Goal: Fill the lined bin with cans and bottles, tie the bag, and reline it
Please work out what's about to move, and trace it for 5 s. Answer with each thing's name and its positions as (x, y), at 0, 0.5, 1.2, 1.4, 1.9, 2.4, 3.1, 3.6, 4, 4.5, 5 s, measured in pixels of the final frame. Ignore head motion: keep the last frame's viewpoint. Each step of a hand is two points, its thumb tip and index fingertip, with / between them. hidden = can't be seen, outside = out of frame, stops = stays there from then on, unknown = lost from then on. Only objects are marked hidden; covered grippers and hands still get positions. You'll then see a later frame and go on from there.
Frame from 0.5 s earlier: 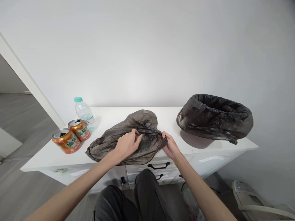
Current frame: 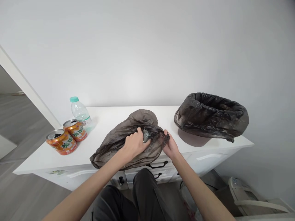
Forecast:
clear plastic bottle with teal cap: (146, 135) (128, 111) (106, 110) (104, 113) (106, 112) (106, 112) (106, 112) (106, 112) (106, 112) (106, 109) (106, 114)
loose black trash bag: (131, 140) (136, 133) (136, 130) (136, 131) (136, 131) stops
left hand: (149, 140)/(141, 132) (106, 116)/(96, 110) (96, 104)/(87, 104) (96, 108)/(86, 108) (93, 107)/(79, 98) unknown

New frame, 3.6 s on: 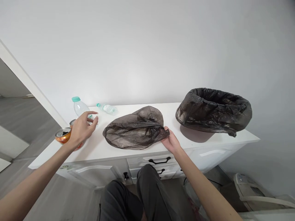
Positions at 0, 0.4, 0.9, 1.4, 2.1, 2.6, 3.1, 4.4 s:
clear plastic bottle with teal cap: (108, 109) (108, 109) (108, 107) (108, 112) (106, 107) (102, 110) (99, 112) (99, 112)
loose black trash bag: (136, 129) (136, 129) (135, 129) (136, 129) (137, 130) (136, 131) (136, 131) (129, 155)
right hand: (162, 129)/(166, 133) (162, 129)/(165, 132) (162, 129)/(165, 132) (161, 130)/(165, 132) (161, 130)/(165, 132) (161, 130)/(165, 132) (161, 131)/(165, 133) (154, 141)/(149, 134)

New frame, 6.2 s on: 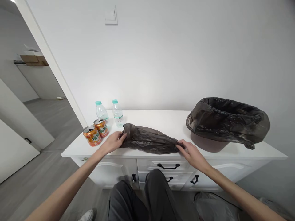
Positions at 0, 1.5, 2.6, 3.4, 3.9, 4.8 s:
loose black trash bag: (150, 139) (149, 142) (149, 141) (148, 140) (161, 129) (180, 123)
left hand: (126, 133)/(124, 136) (152, 154)/(158, 152) (135, 141)/(142, 131) (141, 144)/(145, 137) (132, 135)/(133, 132) (134, 137)/(135, 135)
right hand: (178, 148)/(177, 148) (153, 126)/(153, 130) (157, 138)/(158, 136) (147, 141)/(146, 135) (158, 136)/(158, 130) (171, 129)/(174, 125)

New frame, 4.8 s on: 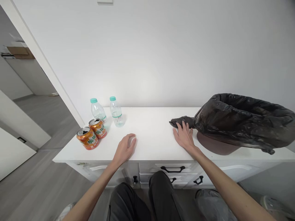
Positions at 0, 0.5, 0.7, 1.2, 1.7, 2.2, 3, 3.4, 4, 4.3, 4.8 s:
clear plastic bottle with teal cap: (116, 112) (116, 112) (116, 112) (116, 112) (116, 112) (116, 112) (116, 112) (116, 114) (122, 58) (152, 95) (149, 100)
loose black trash bag: (185, 122) (188, 120) (187, 121) (197, 121) stops
mauve bin with black liner: (240, 124) (240, 124) (240, 124) (240, 124) (227, 127) (161, 122) (160, 119) stops
left hand: (135, 139)/(135, 136) (135, 140)/(135, 136) (135, 140)/(135, 136) (134, 141)/(134, 137) (133, 142)/(134, 138) (132, 142)/(134, 138) (122, 130)/(121, 123) (116, 103)/(115, 94) (110, 49)/(104, 29) (158, 77)/(156, 72) (158, 99)/(155, 98)
right hand: (175, 129)/(178, 124) (180, 127)/(183, 123) (179, 128)/(182, 123) (210, 132)/(207, 117) (223, 121)/(227, 115) (165, 120)/(165, 115) (181, 137)/(180, 136) stops

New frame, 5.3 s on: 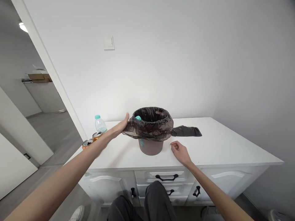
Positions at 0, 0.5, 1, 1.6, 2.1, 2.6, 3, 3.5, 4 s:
clear plastic bottle with teal cap: (100, 125) (101, 126) (106, 103) (148, 110) (150, 120) (148, 123) (147, 125) (147, 125) hidden
orange soda can: (98, 137) (98, 137) (98, 137) (98, 137) (98, 137) (98, 137) (98, 137) (104, 139) (117, 107)
left hand: (131, 113)/(137, 123) (101, 122)/(100, 116) (102, 98)/(98, 94) (146, 101)/(143, 95) (150, 114)/(149, 110) (108, 130)/(105, 126) (107, 134)/(104, 130) (109, 135)/(104, 130) (118, 107)/(109, 102)

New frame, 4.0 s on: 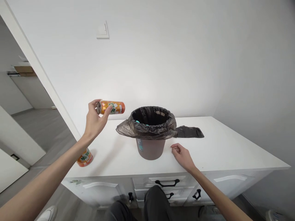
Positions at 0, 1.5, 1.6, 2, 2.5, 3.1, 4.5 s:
orange soda can: (111, 107) (145, 119) (145, 119) (145, 119) hidden hidden hidden
orange soda can: (84, 158) (84, 157) (85, 150) (94, 115) (154, 110) (150, 119) (150, 119)
left hand: (111, 107)/(101, 100) (90, 150)/(85, 144) unknown

